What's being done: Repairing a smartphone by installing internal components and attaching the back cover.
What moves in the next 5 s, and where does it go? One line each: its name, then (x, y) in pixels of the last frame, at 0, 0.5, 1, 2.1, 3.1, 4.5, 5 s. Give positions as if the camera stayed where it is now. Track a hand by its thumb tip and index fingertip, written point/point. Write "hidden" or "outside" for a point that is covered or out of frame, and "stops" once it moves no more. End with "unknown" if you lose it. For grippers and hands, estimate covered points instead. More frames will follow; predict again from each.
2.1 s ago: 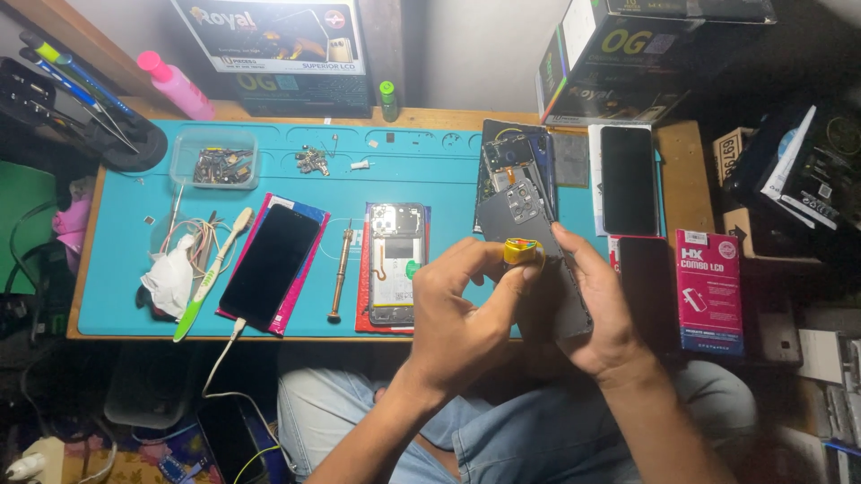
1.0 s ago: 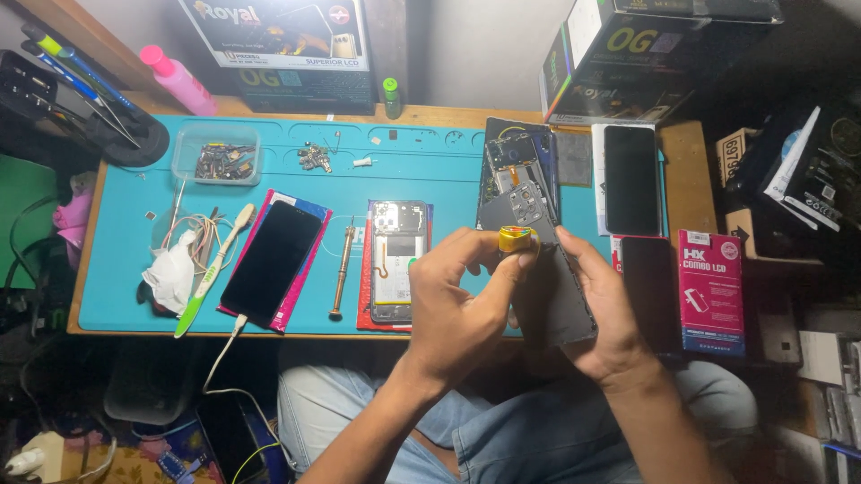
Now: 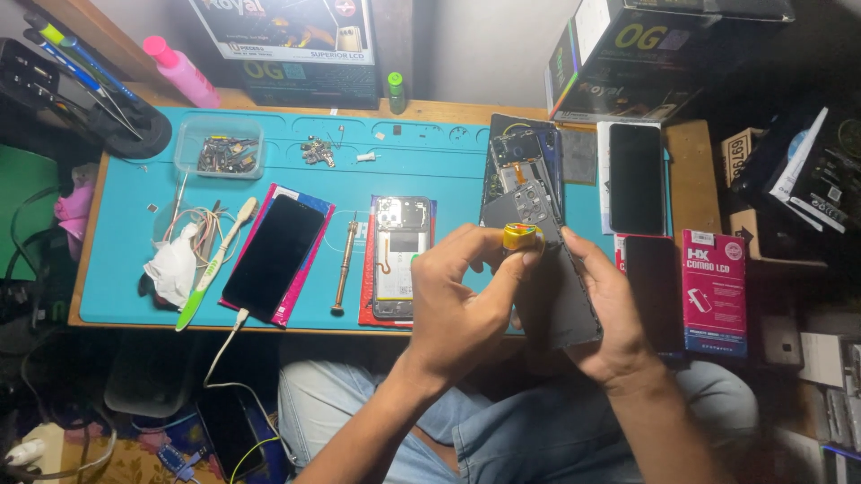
yellow glue tube: (521, 238) (514, 228) (508, 221) (500, 208) (483, 198) (474, 202) (473, 202)
left hand: (531, 250)/(527, 246) (524, 241)/(520, 238) (516, 235)/(515, 233) (507, 221)/(507, 221) (492, 210)/(492, 207) (482, 212)/(483, 211) (484, 211)/(484, 214)
right hand: (560, 234)/(524, 245) (561, 237)/(523, 247) (557, 240)/(524, 253) (551, 241)/(519, 252) (550, 239)/(510, 259) (571, 238)/(513, 253) (578, 236)/(521, 249)

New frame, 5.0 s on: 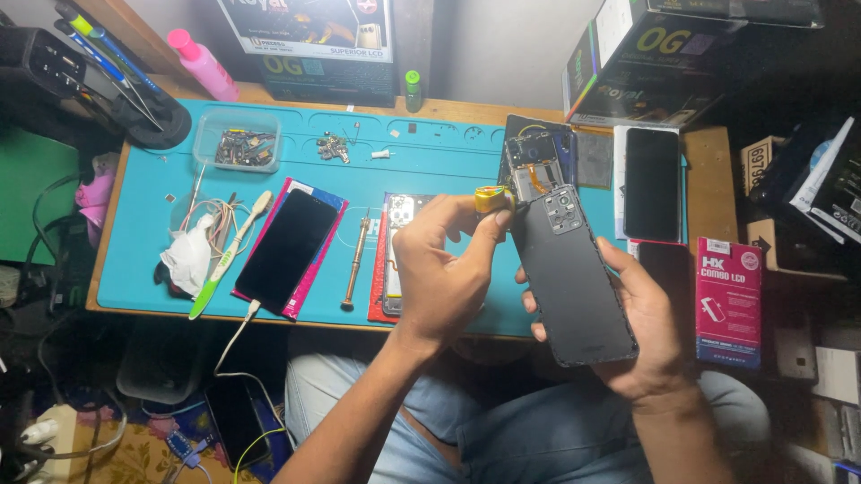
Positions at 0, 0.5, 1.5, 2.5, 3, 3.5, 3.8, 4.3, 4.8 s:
yellow glue tube: (492, 200) (486, 202) (483, 209) (490, 215) (489, 209) (498, 218) (502, 222) (508, 230) (514, 236)
black phone back cover: (573, 276) (578, 273) (585, 267) (589, 264) (589, 267) (592, 261) (595, 259) (598, 255) (601, 252)
left hand: (503, 210)/(503, 213) (496, 214)/(498, 223) (490, 220)/(497, 221) (498, 227)/(501, 235) (495, 222)/(501, 222) (503, 230)/(509, 233) (510, 233)/(517, 231) (518, 241)/(523, 245) (524, 246)/(527, 259)
right hand: (596, 238)/(537, 250) (607, 237)/(534, 241) (617, 231)/(539, 232) (624, 225)/(547, 223) (623, 227)/(545, 225) (628, 224)/(550, 221) (632, 222)/(553, 223) (637, 221)/(560, 221) (641, 216)/(567, 216)

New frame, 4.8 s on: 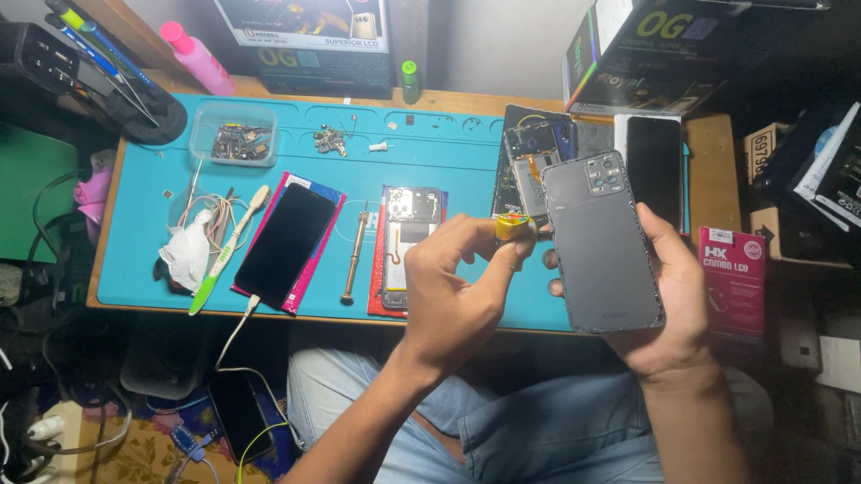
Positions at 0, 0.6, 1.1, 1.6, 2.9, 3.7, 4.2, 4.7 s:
yellow glue tube: (513, 227) (513, 225) (518, 232) (523, 239) (536, 254) (544, 261) (550, 266) (536, 256)
black phone back cover: (601, 242) (605, 240) (605, 240) (607, 234) (615, 221) (621, 215) (627, 211) (661, 215)
left hand: (523, 237)/(525, 250) (523, 237)/(526, 246) (525, 242)/(527, 256) (529, 249)/(532, 259) (546, 264)/(545, 269) (556, 270)/(552, 274) (560, 277)/(557, 278) (547, 263)/(548, 275)
right hand: (642, 206)/(566, 206) (643, 204)/(567, 201) (643, 204)/(565, 201) (645, 199)/(569, 196) (655, 190)/(582, 179) (660, 185)/(590, 174) (665, 183)/(595, 171) (717, 209)/(651, 169)

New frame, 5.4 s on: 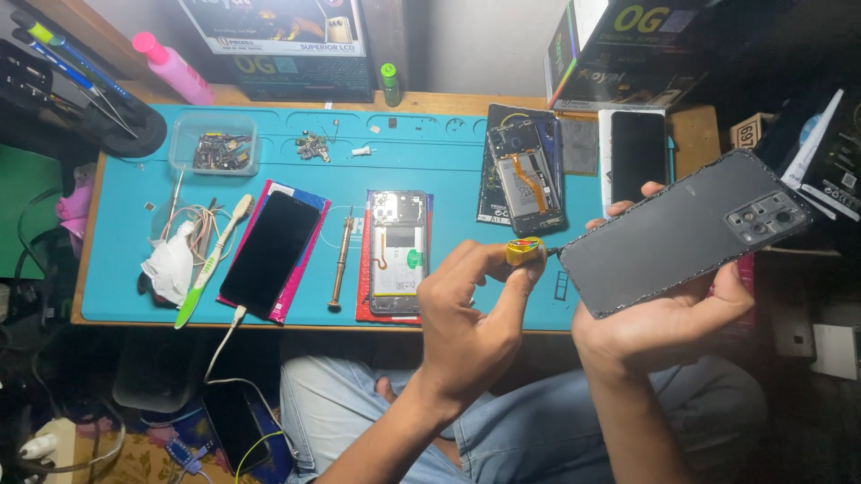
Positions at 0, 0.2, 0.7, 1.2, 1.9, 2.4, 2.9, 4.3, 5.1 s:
yellow glue tube: (526, 251) (527, 251) (532, 258) (541, 263) (552, 276) (564, 288) (572, 295) (363, 275) (452, 297)
black phone back cover: (683, 234) (685, 233) (695, 235) (702, 235) (708, 234) (714, 234) (719, 235) (518, 304) (502, 300)
left hand: (535, 258)/(534, 261) (535, 259)/(533, 262) (539, 264)/(540, 270) (549, 268)/(550, 276) (559, 283)/(559, 282) (571, 298)/(568, 295) (579, 306)/(575, 305) (348, 283)/(362, 264) (450, 339)/(430, 295)
right hand: (728, 257)/(689, 196) (731, 259)/(693, 196) (747, 266)/(711, 198) (747, 269)/(701, 200) (752, 273)/(704, 200) (754, 274)/(709, 202) (760, 274)/(717, 199) (559, 294)/(533, 273) (442, 290)/(436, 257)

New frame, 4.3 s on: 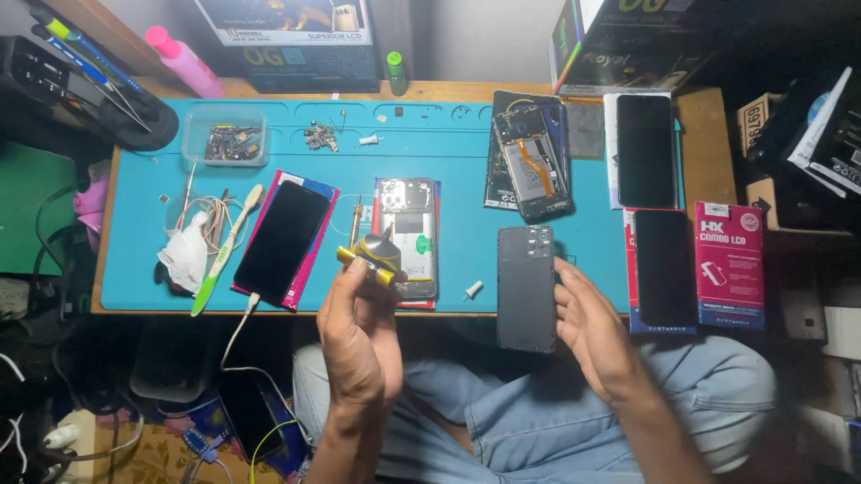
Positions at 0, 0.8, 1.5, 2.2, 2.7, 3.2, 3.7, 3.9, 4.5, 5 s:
yellow glue tube: (374, 257) (462, 274) (548, 267) (481, 294) (479, 295) (495, 277) (456, 254) (398, 257) (152, 168) (144, 184)
black phone back cover: (526, 288) (508, 282) stops
small white glue cap: (474, 289) hidden hidden (420, 293) (419, 294) (450, 281) (413, 264) (357, 265) (147, 192) (126, 209)
left hand: (359, 265)/(372, 247) (460, 316)/(440, 273) (459, 278)/(465, 273) (406, 280)/(409, 284) (407, 281)/(408, 286) (456, 279)/(439, 291) (398, 254)/(397, 296) (355, 272)/(345, 304) (131, 193)/(148, 217) (336, 278)/(355, 312)
right hand: (567, 274)/(541, 256) (451, 268)/(445, 238) (526, 282)/(535, 235) (455, 318)/(459, 269) (454, 317)/(459, 269) (470, 304)/(474, 255) (430, 281)/(426, 229) (386, 275)/(375, 235) (497, 222)/(490, 228) (605, 264)/(603, 246)

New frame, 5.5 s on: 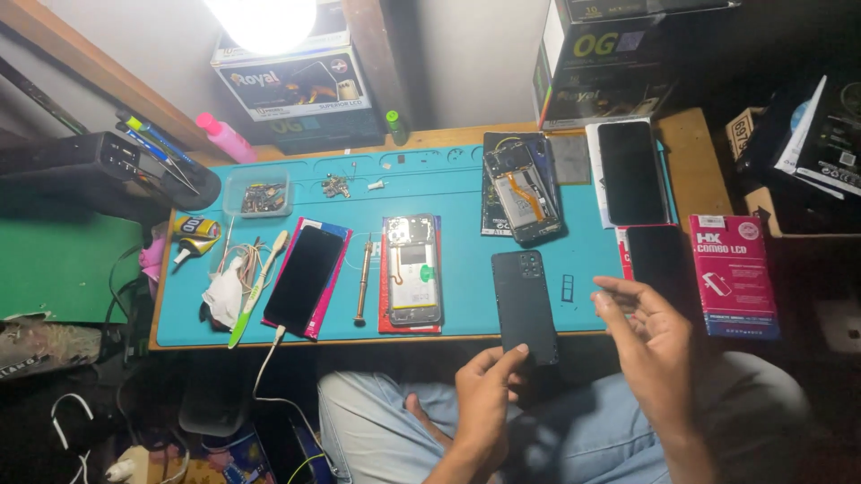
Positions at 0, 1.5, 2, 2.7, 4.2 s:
black phone back cover: (525, 307) (381, 362) (339, 290) (347, 280) (454, 285)
opened smartphone with green battery sticker: (412, 270) (412, 270) (412, 270) (404, 270) (576, 270)
left hand: (523, 347)/(524, 355) (355, 357)/(402, 326) (333, 294)/(335, 253) (345, 286)/(344, 242) (416, 300)/(480, 280)
right hand: (599, 297)/(595, 279) (411, 353)/(426, 287) (454, 258)/(450, 244) (414, 273)/(420, 252) (588, 282)/(597, 245)

